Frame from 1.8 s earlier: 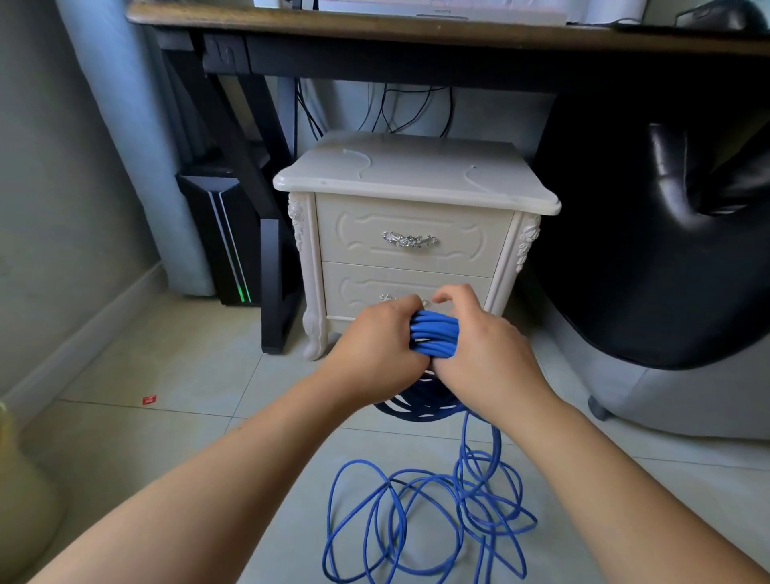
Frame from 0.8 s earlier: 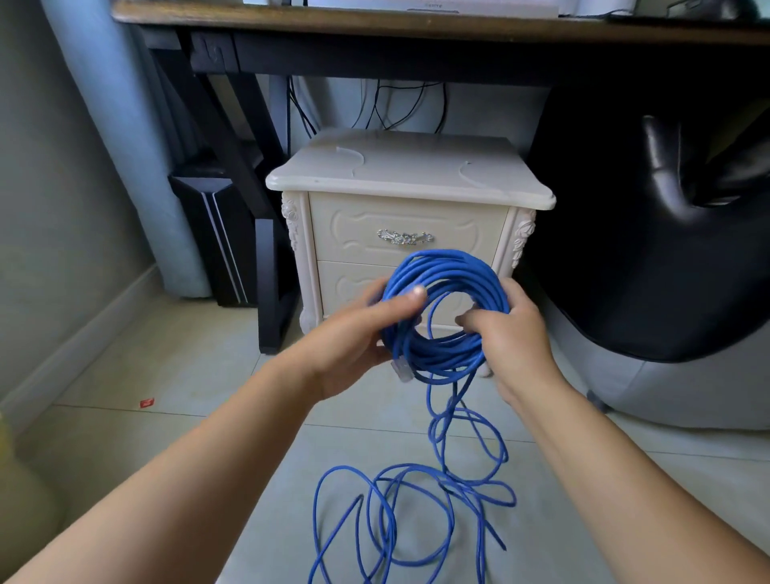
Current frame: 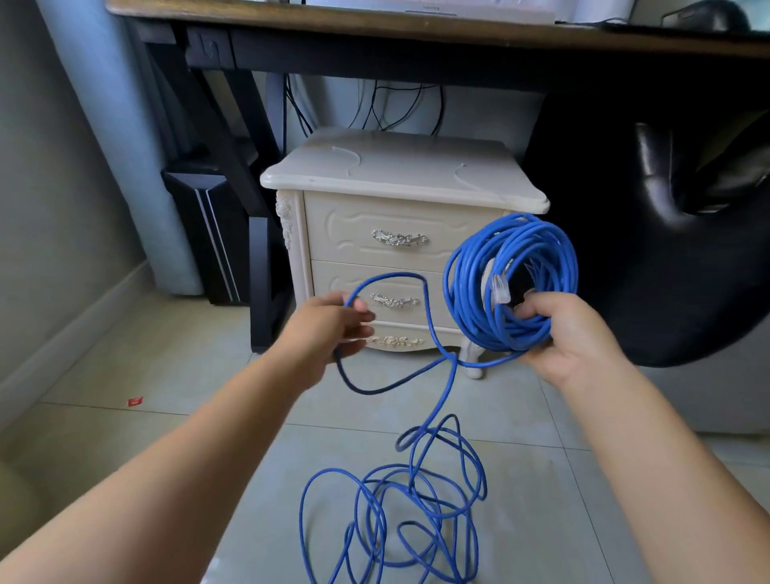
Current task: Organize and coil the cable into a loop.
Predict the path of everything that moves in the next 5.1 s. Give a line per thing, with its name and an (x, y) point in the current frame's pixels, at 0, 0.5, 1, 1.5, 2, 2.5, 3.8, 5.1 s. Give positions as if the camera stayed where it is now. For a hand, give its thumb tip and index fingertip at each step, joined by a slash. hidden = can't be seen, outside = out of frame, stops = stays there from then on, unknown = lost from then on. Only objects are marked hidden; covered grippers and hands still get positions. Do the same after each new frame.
blue Ethernet cable: (493, 319) (493, 325) (489, 304) (486, 361) (420, 402) (408, 388) (384, 331) (414, 378)
left hand: (365, 321)/(368, 311) (346, 333)/(356, 329) (459, 354)/(452, 366) (388, 309)/(405, 303) (418, 371)/(436, 324) (400, 346)/(406, 329) (356, 292)/(360, 267) (382, 318)/(385, 308)
right hand: (513, 320)/(523, 301) (516, 321)/(523, 302) (494, 304)/(497, 284) (518, 333)/(515, 316) (444, 358)/(430, 335) (451, 314)/(447, 325) (447, 271)/(400, 282) (403, 321)/(420, 278)

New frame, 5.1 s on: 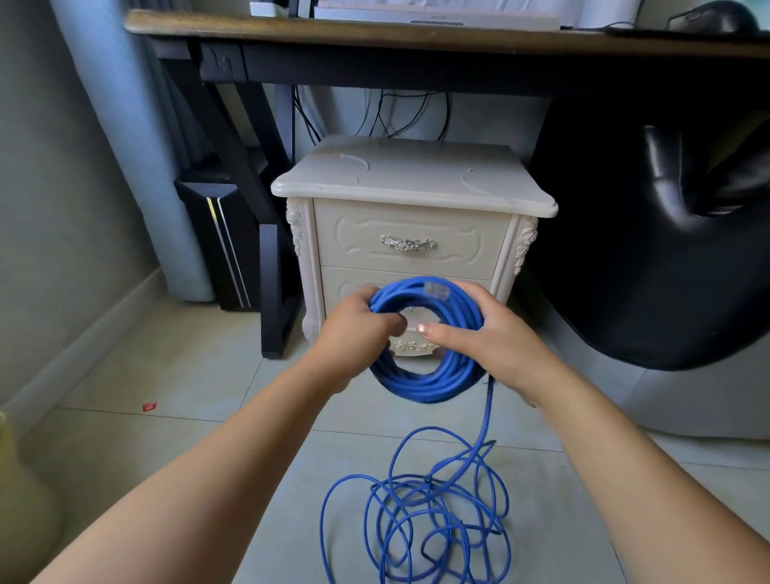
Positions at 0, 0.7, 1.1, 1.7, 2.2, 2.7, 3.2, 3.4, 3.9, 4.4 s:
blue Ethernet cable: (426, 383) (459, 366) (455, 391) (419, 376) (450, 378) (447, 385) (421, 359) (431, 367) (442, 388) (428, 391)
left hand: (393, 323)/(396, 314) (456, 332)/(434, 276) (452, 321)/(465, 274) (400, 319)/(393, 311) (446, 345)/(420, 281) (423, 334)/(421, 323) (398, 311)/(392, 308) (416, 317)/(411, 316) (435, 339)/(433, 277) (415, 325)/(411, 322)
right hand: (415, 327)/(430, 283) (479, 334)/(482, 296) (472, 340)/(453, 292) (424, 349)/(468, 299) (468, 349)/(461, 300) (447, 344)/(433, 292) (467, 288)/(451, 271) (434, 322)/(450, 301) (451, 330)/(445, 304) (420, 337)/(429, 299)

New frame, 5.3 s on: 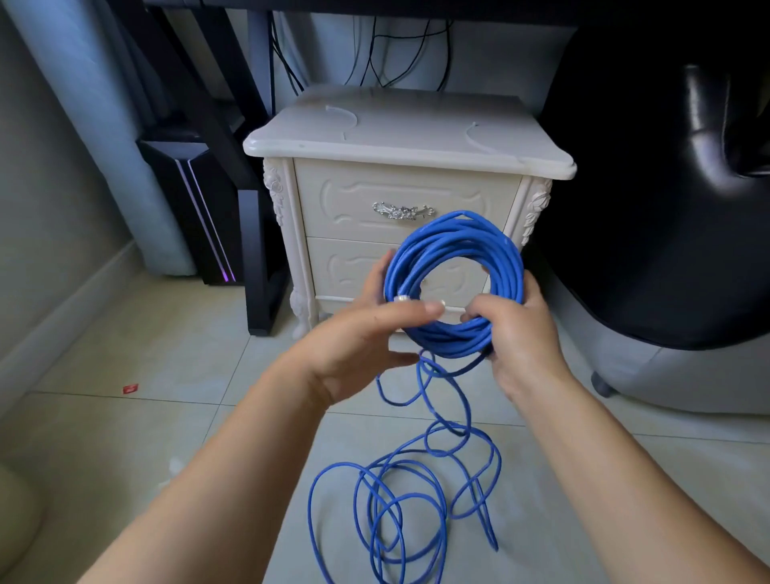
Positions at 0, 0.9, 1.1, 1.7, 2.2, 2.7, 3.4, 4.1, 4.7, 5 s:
blue Ethernet cable: (455, 338) (423, 348) (413, 341) (432, 355) (433, 397) (411, 352) (432, 360) (404, 381) (394, 348) (405, 363)
left hand: (443, 317)/(427, 261) (396, 302)/(390, 286) (395, 295)/(388, 287) (421, 300)/(405, 268) (404, 333)/(407, 308) (371, 305)/(369, 294) (434, 329)/(406, 284) (389, 322)/(391, 317) (375, 290)/(372, 273) (397, 305)/(386, 288)
right hand: (468, 314)/(478, 274) (435, 296)/(441, 260) (444, 275)/(428, 278) (445, 322)/(450, 284) (441, 343)/(421, 290) (471, 260)/(424, 266) (453, 324)/(461, 298) (420, 340)/(420, 302) (401, 307)/(432, 293) (420, 327)/(439, 313)

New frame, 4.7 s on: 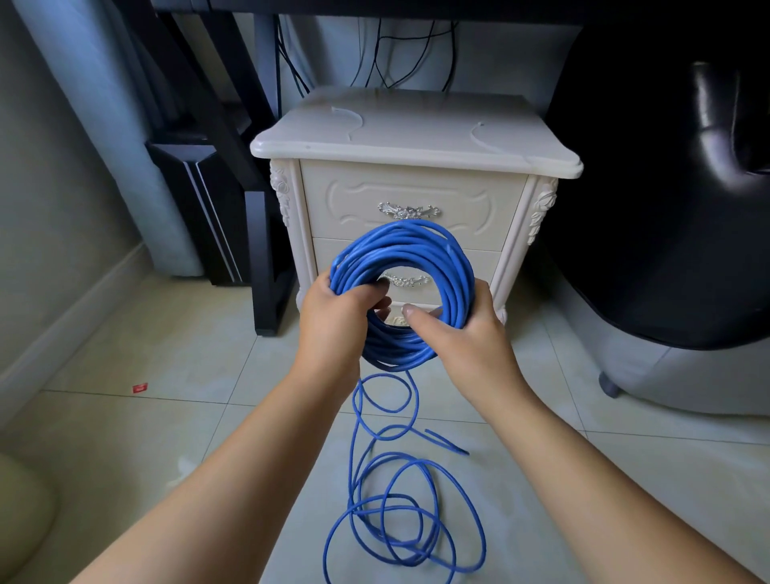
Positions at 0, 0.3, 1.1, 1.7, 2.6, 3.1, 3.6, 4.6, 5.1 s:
blue Ethernet cable: (399, 347) (411, 362) (418, 382) (431, 359) (509, 297) (470, 387) (435, 398) (407, 373) (402, 352)
left hand: (381, 289)/(378, 272) (403, 304)/(392, 287) (405, 325)/(403, 305) (418, 277)/(414, 289) (410, 308)/(399, 336) (408, 289)/(427, 293) (438, 345)/(423, 287) (386, 307)/(396, 266) (370, 287)/(371, 249)
right hand: (407, 306)/(438, 292) (426, 326)/(444, 312) (413, 332)/(432, 295) (438, 310)/(445, 292) (520, 296)/(494, 274) (497, 346)/(490, 320) (453, 358)/(439, 292) (459, 284)/(440, 278) (468, 270)/(433, 261)

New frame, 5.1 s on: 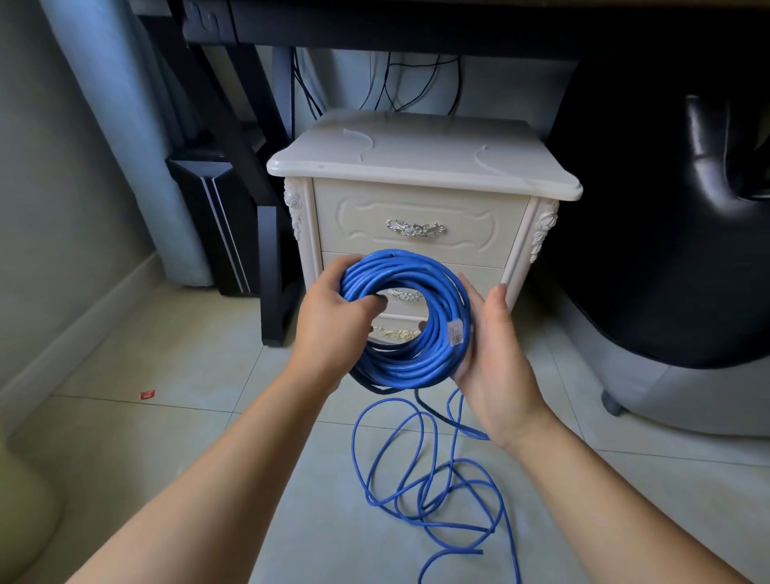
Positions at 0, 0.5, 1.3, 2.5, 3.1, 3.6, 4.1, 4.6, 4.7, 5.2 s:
blue Ethernet cable: (409, 361) (417, 369) (429, 404) (454, 357) (434, 401) (411, 358) (441, 364) (443, 411) (442, 408) (419, 363)
left hand: (380, 299)/(382, 263) (395, 309)/(388, 281) (413, 357)/(418, 341) (444, 337)/(435, 314) (418, 345)/(426, 324) (385, 311)/(380, 302) (432, 331)/(412, 304) (414, 360)/(416, 337) (408, 353)/(409, 336) (393, 326)/(386, 318)
right hand: (473, 285)/(440, 276) (422, 333)/(444, 296) (433, 361)/(432, 314) (462, 332)/(475, 299) (440, 350)/(432, 294) (472, 291)/(454, 269) (455, 339)/(468, 301) (458, 357)/(426, 305) (447, 348)/(437, 289) (417, 322)/(450, 296)

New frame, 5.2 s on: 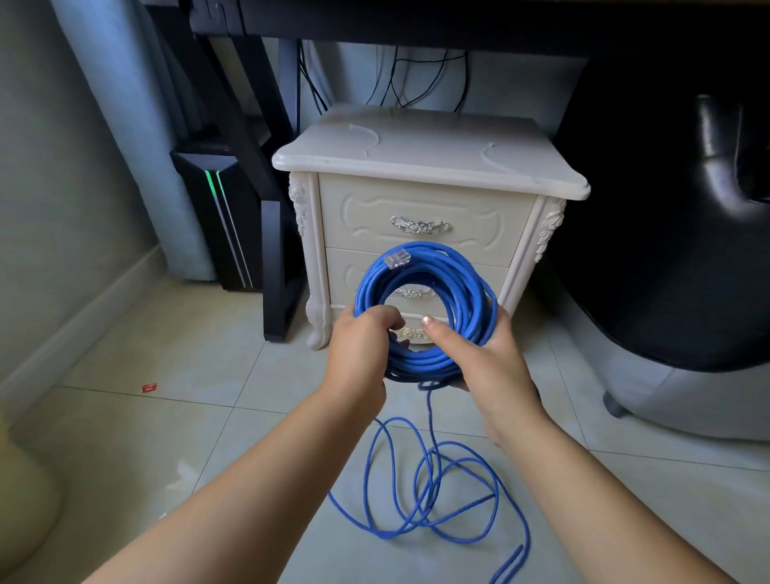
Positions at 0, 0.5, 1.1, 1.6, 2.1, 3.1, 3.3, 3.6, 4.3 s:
blue Ethernet cable: (423, 361) (427, 357) (448, 386) (427, 368) (439, 353) (438, 391) (436, 379) (432, 373) (470, 348)
left hand: (398, 323)/(390, 315) (402, 321)/(397, 307) (441, 366)/(448, 294) (406, 316)/(403, 289) (430, 307)/(418, 297) (412, 332)/(418, 291) (401, 325)/(402, 304) (402, 322)/(397, 317) (432, 329)/(476, 334)
right hand: (422, 320)/(455, 294) (434, 325)/(455, 304) (473, 360)/(445, 310) (437, 339)/(448, 299) (450, 325)/(471, 292) (465, 306)/(449, 286) (502, 270)/(445, 298) (435, 311)/(438, 294) (483, 312)/(499, 320)

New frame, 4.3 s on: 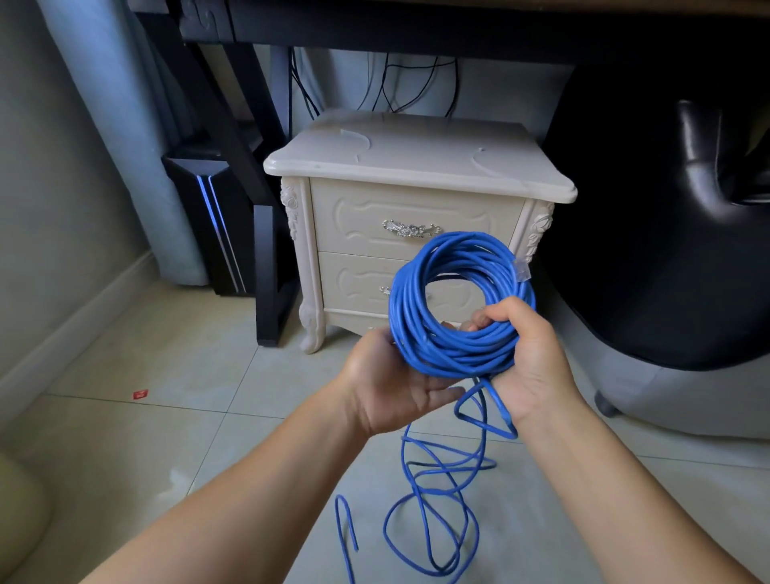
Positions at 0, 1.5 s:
blue Ethernet cable: (460, 349) (429, 444)
left hand: (423, 331)/(466, 336) (446, 340)/(440, 340)
right hand: (472, 314)/(487, 322) (432, 380)/(435, 368)

